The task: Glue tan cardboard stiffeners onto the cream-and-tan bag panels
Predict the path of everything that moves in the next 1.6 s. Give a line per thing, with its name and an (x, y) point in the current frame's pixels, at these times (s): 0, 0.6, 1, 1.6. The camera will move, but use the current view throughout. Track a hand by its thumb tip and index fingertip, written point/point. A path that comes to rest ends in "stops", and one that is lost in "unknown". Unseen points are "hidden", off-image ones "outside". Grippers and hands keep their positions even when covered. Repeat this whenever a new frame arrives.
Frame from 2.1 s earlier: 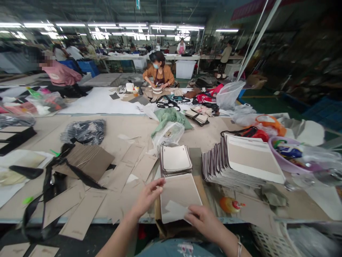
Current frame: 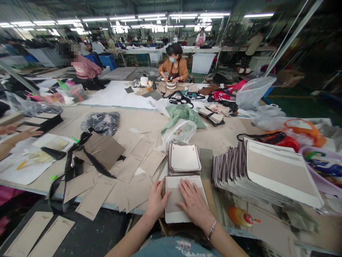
right hand: (179, 202)/(179, 184) (179, 202)/(178, 185) (179, 202)/(178, 185) (187, 200)/(191, 182)

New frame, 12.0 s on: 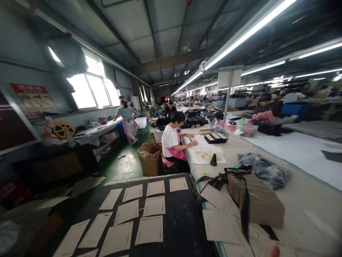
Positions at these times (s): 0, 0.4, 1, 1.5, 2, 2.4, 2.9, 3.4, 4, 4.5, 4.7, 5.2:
left hand: (229, 216)/(235, 201) outside unknown

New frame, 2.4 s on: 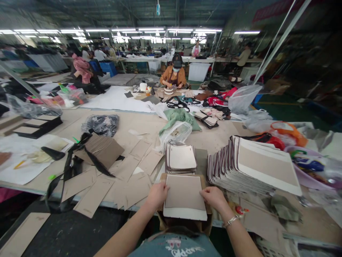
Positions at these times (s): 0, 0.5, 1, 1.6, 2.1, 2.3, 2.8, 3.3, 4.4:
left hand: (168, 186)/(166, 192) (168, 185)/(166, 190) (167, 185)/(166, 189) (167, 186)/(166, 190) (167, 186)/(166, 189) (168, 186)/(167, 190) (168, 186)/(166, 190) (168, 186)/(165, 187) (164, 191)/(170, 180)
right hand: (203, 192)/(203, 199) (204, 193)/(203, 198) (205, 193)/(202, 196) (205, 192)/(202, 195) (204, 192)/(201, 192) (203, 191)/(201, 191) (201, 190)/(201, 191) (202, 190)/(202, 192) (190, 194)/(194, 178)

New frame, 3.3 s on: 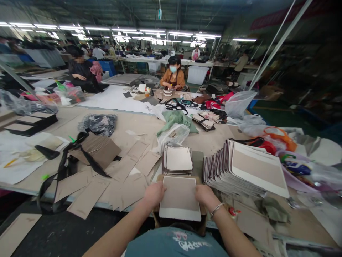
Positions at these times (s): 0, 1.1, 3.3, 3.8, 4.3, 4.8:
amber glue bottle with red nozzle: (231, 211) (231, 211) hidden hidden (219, 215) (187, 199)
left hand: (164, 187)/(162, 188) (160, 192)/(167, 181) unknown
right hand: (197, 192)/(197, 193) (185, 196)/(190, 180) unknown

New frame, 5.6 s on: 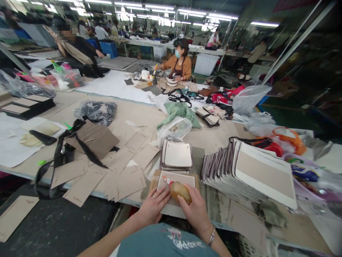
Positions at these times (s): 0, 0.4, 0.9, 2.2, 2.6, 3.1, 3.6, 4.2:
amber glue bottle with red nozzle: (179, 191) (199, 199) (212, 206) (192, 198) (203, 203) (178, 192) (186, 195) (195, 198)
right hand: (183, 196)/(184, 185) (202, 202)/(204, 192) (212, 210)/(217, 199) (194, 203)/(197, 192) (204, 207)/(209, 197) (181, 197)/(181, 186) (188, 199)/(190, 188) (198, 202)/(200, 191)

